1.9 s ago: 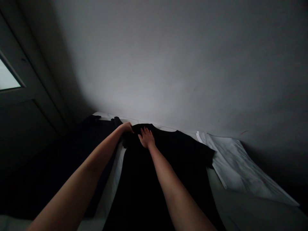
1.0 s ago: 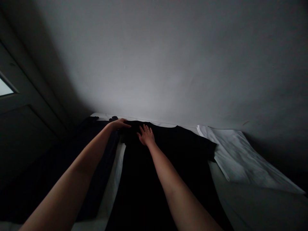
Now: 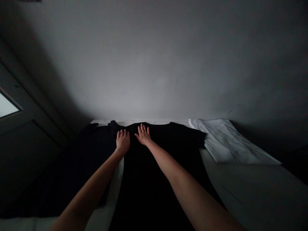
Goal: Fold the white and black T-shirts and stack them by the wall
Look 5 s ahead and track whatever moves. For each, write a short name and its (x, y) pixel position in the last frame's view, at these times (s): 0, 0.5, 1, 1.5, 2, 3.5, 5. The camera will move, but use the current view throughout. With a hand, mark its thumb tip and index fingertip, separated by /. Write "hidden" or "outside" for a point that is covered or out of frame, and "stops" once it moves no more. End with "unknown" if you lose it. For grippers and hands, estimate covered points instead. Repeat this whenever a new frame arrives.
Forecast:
black T-shirt: (159, 164) (163, 172) (163, 172) (162, 170) stops
left hand: (130, 138)/(130, 132) (140, 151)/(139, 142) (144, 220)/(155, 206) outside/(128, 223) (141, 186)/(142, 188) (146, 130)/(142, 124) (127, 157)/(124, 157)
right hand: (135, 134)/(139, 127) (186, 159)/(188, 150) (217, 222)/(210, 199) outside/(224, 230) (202, 192)/(196, 191) (169, 130)/(172, 125) (124, 133)/(121, 130)

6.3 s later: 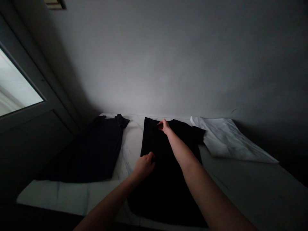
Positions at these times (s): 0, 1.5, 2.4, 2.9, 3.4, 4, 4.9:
black T-shirt: (168, 164) (170, 155) (167, 158) (167, 158) (167, 158) (167, 158) (167, 154)
left hand: (153, 163)/(154, 158) (148, 117)/(149, 117) (150, 130)/(152, 125) (153, 130)/(155, 125) (157, 135)/(154, 125) (158, 136)/(154, 125) (150, 130)/(150, 123)
right hand: (159, 121)/(160, 122) (161, 128)/(157, 124) (169, 118)/(167, 115) (160, 136)/(156, 136) (165, 127)/(166, 128) (164, 124)/(163, 122) (145, 120)/(145, 117)

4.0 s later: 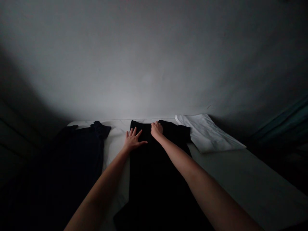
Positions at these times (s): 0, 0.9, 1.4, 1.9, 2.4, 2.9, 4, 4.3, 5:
black T-shirt: (159, 165) (158, 161) (157, 165) (157, 160) (157, 160) (158, 161) (167, 171) (168, 171) (170, 174)
left hand: (147, 142)/(141, 130) (137, 136)/(136, 128) (136, 133)/(134, 128) (129, 121)/(132, 121) (130, 121)/(130, 122) (134, 121)/(134, 120) (138, 180)/(135, 175) (141, 204)/(136, 195) outside
right hand: (151, 128)/(150, 125) (129, 126)/(129, 122) (144, 141)/(145, 134) (144, 141)/(144, 134) (144, 141)/(144, 134) (143, 141)/(144, 134) (151, 156)/(147, 148) (145, 189)/(136, 187) outside

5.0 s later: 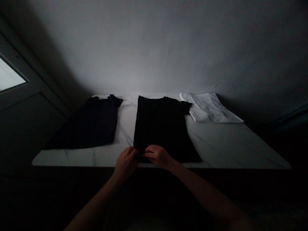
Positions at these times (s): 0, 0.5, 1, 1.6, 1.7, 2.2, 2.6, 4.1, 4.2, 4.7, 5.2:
black T-shirt: (162, 126) (161, 126) (162, 128) (162, 128) (162, 128) (162, 128) (162, 128) (159, 126) (158, 126) (160, 126) (154, 130)
left hand: (132, 158)/(138, 155) (133, 142)/(136, 141) (147, 124)/(148, 120) (129, 148)/(134, 135) (124, 150)/(128, 138) (146, 143)/(148, 132) (147, 145)/(148, 133) (185, 103)/(189, 102) (186, 102)/(192, 101) (183, 99)/(186, 99) (157, 98)/(158, 98)
right hand: (145, 157)/(142, 157) (138, 153)/(135, 144) (175, 123)/(172, 123) (185, 123)/(183, 123) (182, 124)/(179, 123) (144, 118)/(144, 117) (143, 118)/(143, 119) unknown

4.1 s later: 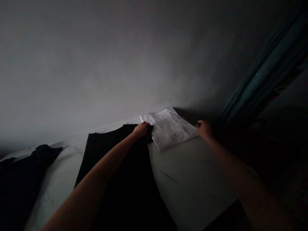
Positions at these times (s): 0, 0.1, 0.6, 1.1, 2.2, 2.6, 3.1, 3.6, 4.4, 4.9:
black T-shirt: (121, 173) (121, 173) (120, 177) (108, 192) (112, 172) (112, 171) (112, 171) (112, 173) (112, 180) (111, 182)
left hand: (146, 130)/(150, 127) (148, 128)/(154, 125) (143, 126)/(147, 125) (112, 135)/(114, 134) (127, 125)/(125, 125) (126, 125)/(125, 124) (111, 133)/(106, 137) (106, 143)/(108, 142) (107, 141)/(109, 139) (114, 142)/(116, 137)

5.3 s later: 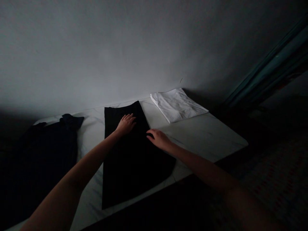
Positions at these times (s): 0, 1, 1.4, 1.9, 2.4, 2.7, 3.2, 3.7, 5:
black T-shirt: (129, 146) (129, 156) (129, 146) (128, 145) (128, 146) (127, 148) (128, 146) (128, 159) (130, 136)
left hand: (134, 123)/(136, 119) (158, 208)/(163, 205) (144, 144)/(149, 138) (130, 191)/(140, 173) (97, 199)/(116, 194) (109, 193)/(122, 189) (116, 185)/(126, 179) outside/(127, 220) (112, 122)/(109, 121)
right hand: (147, 137)/(145, 133) (157, 182)/(156, 179) (149, 151)/(146, 141) (164, 195)/(150, 176) (166, 175)/(154, 175) (161, 176)/(151, 175) (156, 171)/(148, 169) (175, 194)/(159, 190) (135, 115)/(136, 111)

